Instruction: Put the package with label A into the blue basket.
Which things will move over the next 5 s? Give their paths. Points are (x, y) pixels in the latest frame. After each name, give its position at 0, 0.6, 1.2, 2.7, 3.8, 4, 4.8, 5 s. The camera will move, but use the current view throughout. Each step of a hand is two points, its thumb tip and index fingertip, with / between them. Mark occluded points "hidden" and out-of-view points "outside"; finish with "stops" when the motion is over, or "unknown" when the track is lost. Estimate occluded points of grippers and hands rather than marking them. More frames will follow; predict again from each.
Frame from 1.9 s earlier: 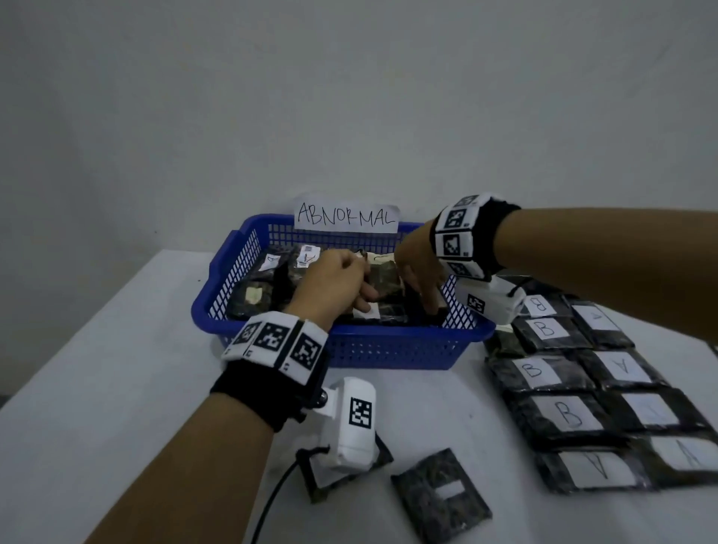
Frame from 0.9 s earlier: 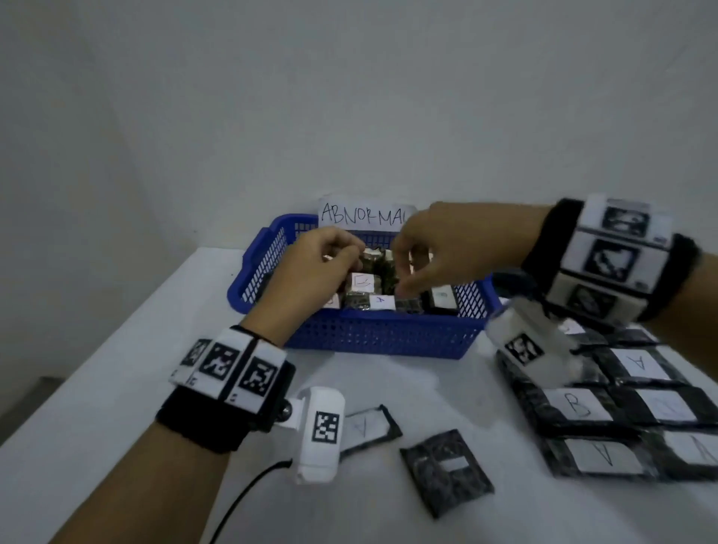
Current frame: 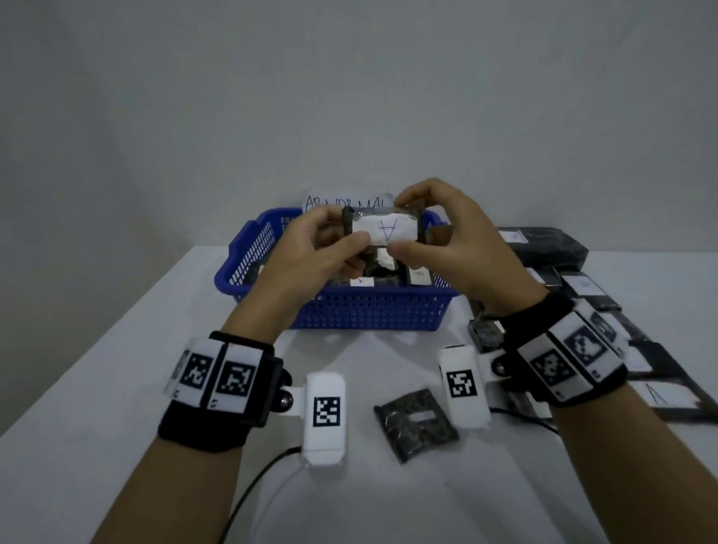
oblong dark package with large label A: (384, 228) (421, 211) (416, 217) (410, 216) (434, 219) (424, 220) (423, 220) (413, 213)
left hand: (362, 233)/(363, 219) (403, 211)/(399, 204) (401, 214)/(401, 201) (392, 227)/(388, 191) (394, 209)/(410, 220) (417, 231)/(419, 223) (404, 233)/(408, 193) (393, 201)/(403, 209)
right hand: (387, 244)/(396, 208) (424, 213)/(433, 195) (424, 215)/(426, 209) (420, 217)/(422, 200) (395, 250)/(428, 184) (388, 256)/(415, 178) (425, 208)/(424, 198) (397, 247)/(429, 191)

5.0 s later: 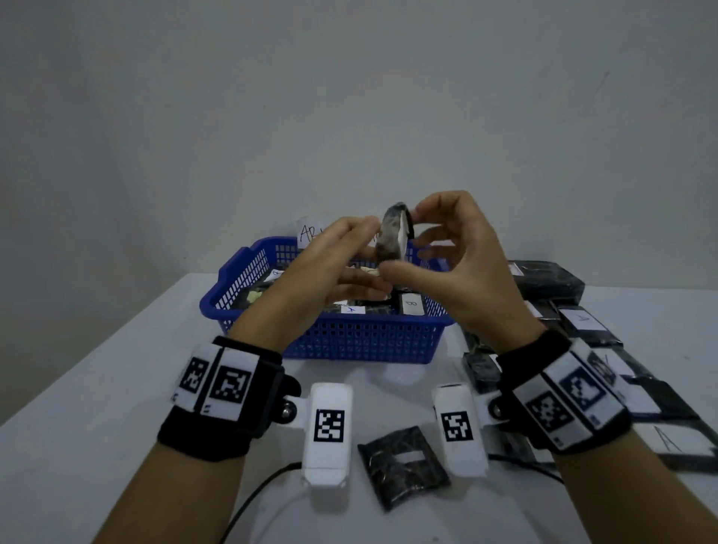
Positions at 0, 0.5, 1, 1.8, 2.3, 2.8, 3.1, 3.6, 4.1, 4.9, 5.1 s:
oblong dark package with large label A: (395, 234) (382, 254) (363, 263) hidden hidden hidden hidden hidden hidden hidden hidden
square dark package with small label A: (404, 466) (404, 466) (404, 466) (404, 466) (404, 466) (404, 466) (404, 466) (404, 466) (404, 466) (394, 270) (396, 259)
left hand: (377, 224)/(390, 234) (374, 247)/(385, 240) (359, 248)/(362, 260) (258, 279)/(272, 279) (258, 282)/(273, 277) (259, 293)/(277, 288) (256, 294)/(278, 284) (254, 290)/(272, 286) (309, 280)/(321, 272) (380, 260)/(382, 254) (386, 256)/(387, 245)
right hand: (379, 269)/(414, 216) (401, 253)/(392, 212) (372, 276)/(377, 253) (311, 305)/(296, 306) (307, 305)/(295, 312) (325, 321)/(297, 335) (321, 321)/(295, 334) (323, 320)/(288, 338) (366, 396)/(362, 364) (396, 269)/(400, 268) (395, 258)/(394, 254)

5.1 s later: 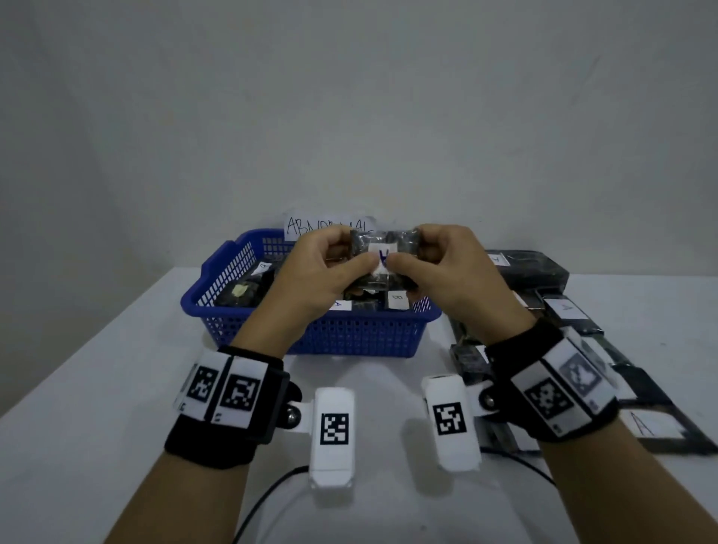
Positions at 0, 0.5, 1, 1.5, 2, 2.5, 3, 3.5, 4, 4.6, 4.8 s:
square dark package with small label A: (385, 256) (392, 251) (386, 250) (376, 246) (386, 242) (386, 228) (380, 241) (379, 232) (391, 228) (382, 238) (375, 249)
left hand: (375, 254)/(375, 243) (381, 255)/(385, 240) (361, 248)/(359, 214) (373, 259)/(374, 238) (360, 243)/(360, 215) (374, 240)/(357, 213) (351, 214)/(368, 217) (376, 246)/(375, 226) (391, 271)/(386, 209) (374, 235)/(385, 233) (380, 258)/(374, 225)
right hand: (383, 256)/(382, 253) (399, 241)/(401, 258) (393, 244)/(393, 220) (390, 239)/(387, 247) (397, 238)/(407, 211) (361, 268)/(395, 213) (380, 253)/(378, 229) (376, 275)/(386, 196) (397, 227)/(394, 203) (380, 288)/(383, 207) (385, 264)/(377, 211)

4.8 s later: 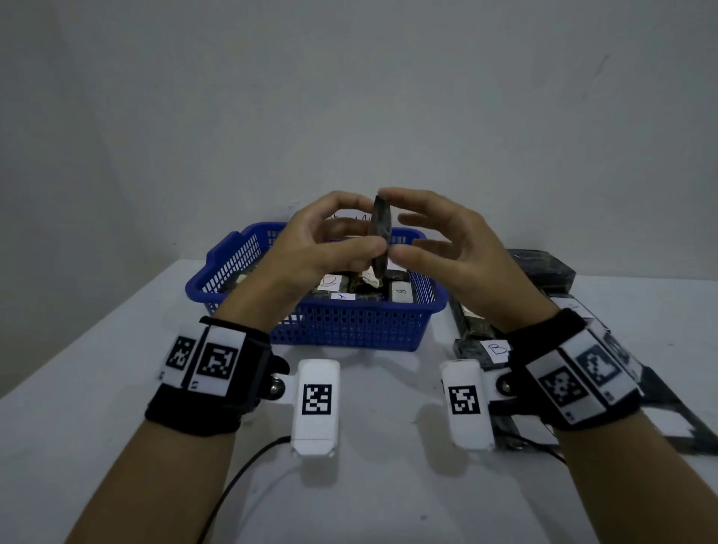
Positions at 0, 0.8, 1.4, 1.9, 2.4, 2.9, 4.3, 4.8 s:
square dark package with small label A: (380, 236) (392, 234) (340, 271) (330, 298) (333, 302) (334, 299) (328, 300) (342, 298)
left hand: (386, 242)/(379, 211) (369, 238)/(382, 208) (318, 262)/(321, 250) (322, 254)/(319, 269) (323, 262)/(316, 281) (322, 255)/(322, 277) (319, 251)/(325, 282) (326, 270)/(319, 307)
right hand: (391, 248)/(383, 196) (399, 216)/(396, 207) (335, 262)/(341, 247) (335, 298)/(334, 294) (348, 307)/(329, 306) (334, 309)/(344, 310) (352, 301)/(334, 320) (357, 294)/(352, 300)

